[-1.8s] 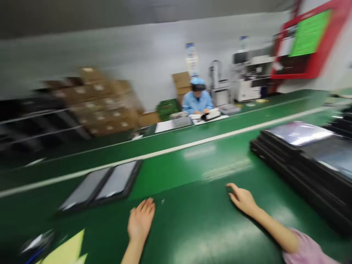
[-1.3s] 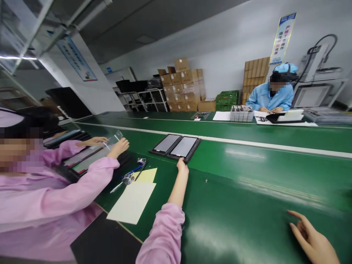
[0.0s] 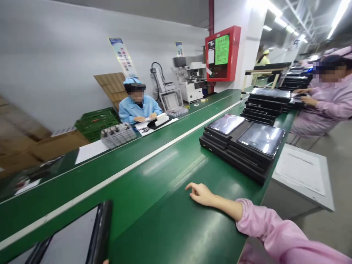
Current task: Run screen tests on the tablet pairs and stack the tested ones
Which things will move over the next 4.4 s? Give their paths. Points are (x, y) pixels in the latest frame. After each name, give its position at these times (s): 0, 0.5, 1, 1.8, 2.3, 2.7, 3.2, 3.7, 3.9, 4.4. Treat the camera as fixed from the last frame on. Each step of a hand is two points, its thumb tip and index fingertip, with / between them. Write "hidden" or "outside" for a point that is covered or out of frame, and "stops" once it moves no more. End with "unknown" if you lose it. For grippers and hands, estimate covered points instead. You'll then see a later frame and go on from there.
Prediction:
right hand: (192, 195)/(185, 192) (192, 193)/(188, 191) outside/(168, 254) (190, 214)/(182, 215) (195, 195)/(192, 209) (187, 228)/(181, 225) (193, 186)/(184, 180) (191, 184)/(183, 180) (188, 189)/(180, 188) (190, 195)/(181, 200)

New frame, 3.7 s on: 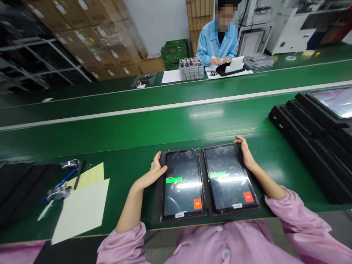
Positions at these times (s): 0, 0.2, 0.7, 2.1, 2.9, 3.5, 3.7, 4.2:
left hand: (168, 164)/(160, 150) (184, 164)/(183, 148) (198, 176)/(198, 156) (197, 147)/(195, 152) (196, 146)/(194, 153) (198, 155)/(200, 151) (197, 157)/(200, 151) (188, 155)/(190, 151)
right hand: (243, 144)/(234, 136) (240, 145)/(229, 140) (241, 151)/(226, 149) (241, 148)/(228, 147) (240, 146)/(230, 145) (240, 140)/(233, 145) (248, 139)/(234, 140) (235, 152)/(227, 150)

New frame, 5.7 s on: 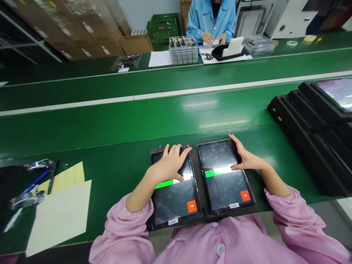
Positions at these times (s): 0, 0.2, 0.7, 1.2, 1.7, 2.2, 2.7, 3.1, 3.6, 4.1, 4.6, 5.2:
left hand: (182, 179)/(190, 147) (181, 174)/(189, 149) (179, 168)/(190, 161) (178, 168)/(190, 158) (179, 168)/(189, 158) (179, 167)/(189, 158) (180, 167)/(191, 156) (158, 167)/(171, 145) (156, 162)/(165, 149) (158, 158)/(166, 148) (160, 157)/(168, 147) (161, 151)/(167, 147)
right hand: (230, 170)/(229, 134) (234, 161)/(234, 133) (234, 155)/(236, 152) (234, 156)/(238, 157) (237, 155)/(239, 153) (236, 154)/(236, 150) (236, 154)/(236, 150) (236, 147)/(238, 140) (236, 143)/(238, 138) (233, 144)/(233, 135) (225, 145)/(228, 133) (229, 141)/(231, 133)

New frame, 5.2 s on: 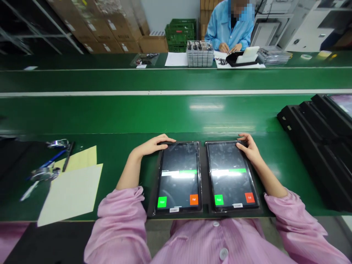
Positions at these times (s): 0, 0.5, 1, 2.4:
left hand: (171, 145)/(175, 142) (161, 200)/(153, 168) (193, 163)/(195, 148) (200, 153)/(199, 150)
right hand: (236, 143)/(238, 136) (227, 173)/(224, 167) (237, 191)/(227, 182) (251, 156)/(247, 150)

